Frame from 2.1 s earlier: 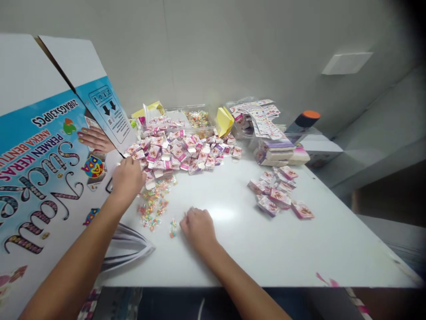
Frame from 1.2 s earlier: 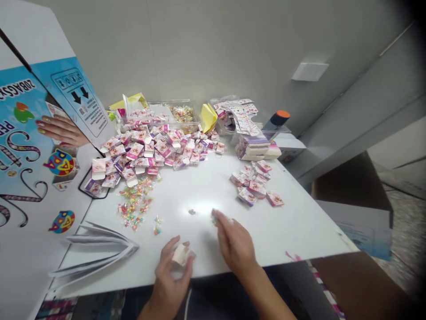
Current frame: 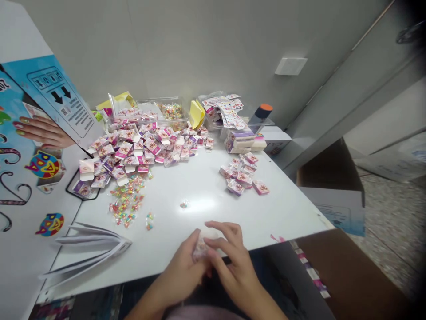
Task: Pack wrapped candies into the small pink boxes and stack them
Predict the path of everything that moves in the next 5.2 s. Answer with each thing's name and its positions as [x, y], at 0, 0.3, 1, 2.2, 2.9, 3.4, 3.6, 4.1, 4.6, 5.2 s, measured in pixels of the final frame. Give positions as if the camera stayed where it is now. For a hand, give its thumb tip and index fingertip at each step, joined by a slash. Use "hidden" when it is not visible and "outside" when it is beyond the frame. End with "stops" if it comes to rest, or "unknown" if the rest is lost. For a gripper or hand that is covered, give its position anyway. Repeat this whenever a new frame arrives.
small pink box: [202, 247] [199, 258] [193, 259] [190, 264] [191, 256] [191, 260] [192, 261] [195, 259] [196, 251] [232, 201]
left hand: [217, 255]/[213, 244] [197, 235]/[205, 246] [194, 248]/[197, 252] [178, 229]/[195, 247] [198, 257]/[195, 242] [200, 272]/[194, 246] [202, 275]/[196, 244] [193, 259]/[197, 242] [195, 260]/[196, 235] [171, 271]/[178, 268]
right hand: [212, 246]/[206, 247] [209, 249]/[198, 241] [201, 258]/[193, 251] [192, 250]/[192, 254] [198, 242]/[201, 253] [196, 246]/[202, 262] [196, 247]/[201, 262] [191, 258]/[201, 268] [202, 237]/[214, 249] [196, 230]/[195, 233]

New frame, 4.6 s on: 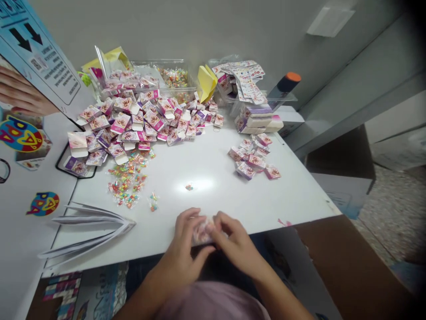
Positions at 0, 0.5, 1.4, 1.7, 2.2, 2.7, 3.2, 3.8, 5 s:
small pink box: [202, 232] [241, 184] stops
nail sticker sheet: hidden hidden hidden [130, 231] [201, 255] [214, 243] [204, 234] hidden [232, 217]
wrapped candy packet: [189, 188] [189, 188] [189, 188] [189, 188] [189, 188] [189, 188] [189, 188] hidden [222, 224]
left hand: [204, 244]/[206, 220] [179, 253]/[187, 252] [125, 241]/[124, 229] [129, 241]/[121, 228] [200, 222]/[208, 225] [216, 233]/[213, 245] [206, 229]/[194, 219] [123, 159]/[124, 154] [203, 225]/[199, 216]
right hand: [213, 222]/[224, 234] [205, 214]/[202, 216] [127, 239]/[126, 221] [144, 229]/[137, 233] [217, 260]/[202, 244] [213, 244]/[199, 237] [210, 236]/[197, 228] [184, 201]/[180, 190] [232, 218]/[233, 204]

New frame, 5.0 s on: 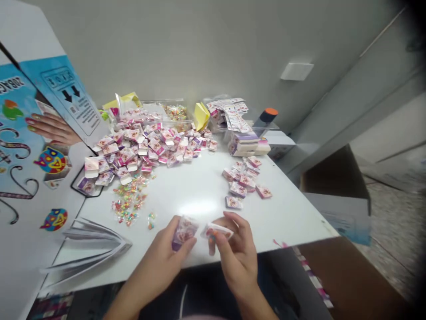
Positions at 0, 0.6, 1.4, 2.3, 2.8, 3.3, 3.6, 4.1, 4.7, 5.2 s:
small pink box: [184, 232] [176, 247] [193, 252] [187, 256] [185, 258] [187, 258] [188, 258] [192, 249] [204, 243] [236, 212]
nail sticker sheet: [218, 230] [199, 251] [204, 235] hidden hidden hidden hidden hidden hidden hidden
left hand: [194, 238]/[191, 231] [183, 246]/[176, 249] [193, 261]/[199, 237] [185, 244]/[198, 248] [177, 230]/[196, 236] [178, 227]/[200, 242] [182, 228]/[199, 246] [190, 243]/[197, 241] [186, 238]/[193, 230] [184, 259]/[195, 262]
right hand: [218, 231]/[219, 219] [201, 250]/[197, 243] [199, 240]/[200, 225] [195, 258]/[186, 246] [194, 255]/[187, 248] [191, 243]/[192, 252] [194, 251]/[189, 256] [203, 257]/[191, 246] [208, 239]/[203, 236] [214, 232]/[211, 230]

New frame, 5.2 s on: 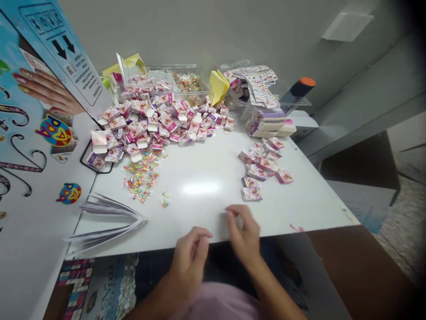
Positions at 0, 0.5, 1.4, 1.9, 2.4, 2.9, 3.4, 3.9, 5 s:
small pink box: hidden hidden hidden [98, 136] [92, 139] [139, 181] [190, 226] [216, 216] [218, 232]
nail sticker sheet: hidden [119, 237] [200, 242] [173, 229] [168, 196] [181, 188] [202, 199] [226, 210] [225, 227]
left hand: [203, 238]/[212, 240] [149, 268]/[160, 260] [194, 224]/[196, 237] [159, 243]/[162, 230] [123, 144]/[117, 146] [117, 138]/[110, 133] [175, 235]/[186, 226] [222, 224]/[214, 207] [220, 241]/[222, 237]
right hand: [231, 213]/[228, 211] [153, 221]/[150, 227] [202, 232]/[193, 235] [185, 231]/[174, 244] [166, 205]/[161, 205] [178, 196]/[171, 192] [200, 201]/[199, 193] [223, 213]/[223, 206] [242, 230]/[221, 216]

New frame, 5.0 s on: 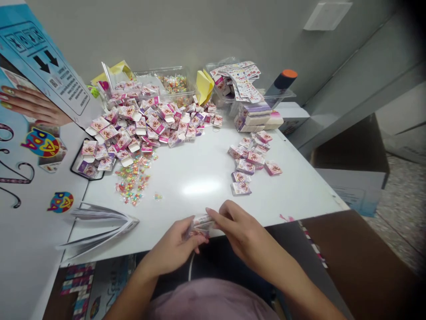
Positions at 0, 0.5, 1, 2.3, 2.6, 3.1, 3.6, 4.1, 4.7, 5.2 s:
left hand: [206, 237]/[209, 233] [211, 240]/[213, 239] [209, 241]/[210, 242] [197, 212]/[205, 229] [195, 218]/[208, 235] [197, 220]/[214, 224] [198, 213]/[211, 222] [197, 208]/[201, 214] [188, 202]/[202, 215] [190, 205]/[210, 216]
right hand: [223, 224]/[203, 213] [223, 223]/[208, 226] [216, 225]/[214, 222] [208, 236]/[203, 226] [204, 239]/[199, 230] [206, 233]/[197, 234] [202, 222]/[193, 224] [201, 227]/[197, 210] [201, 223]/[193, 209] [203, 219]/[205, 225]

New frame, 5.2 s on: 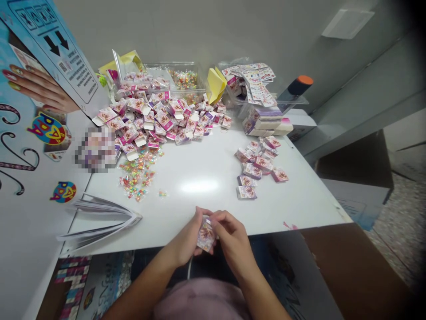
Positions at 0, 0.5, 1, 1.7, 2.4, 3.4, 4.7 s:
small pink box: [206, 235] [207, 240] [247, 194] stops
nail sticker sheet: hidden hidden hidden hidden [172, 237] [163, 229] [202, 236]
wrapped candy packet: [162, 193] [162, 193] [162, 193] [162, 193] [162, 193] [162, 193] [189, 245]
left hand: [198, 205]/[216, 218] [209, 219]/[216, 223] [188, 209]/[201, 216] outside/[158, 267] [170, 215]/[174, 227] [166, 219]/[163, 237] [128, 151]/[128, 144]
right hand: [211, 220]/[211, 226] [209, 240]/[204, 236] [265, 182]/[277, 174] [135, 222]/[130, 219] [173, 281]/[164, 251] [168, 225]/[158, 222] [205, 252]/[193, 248]

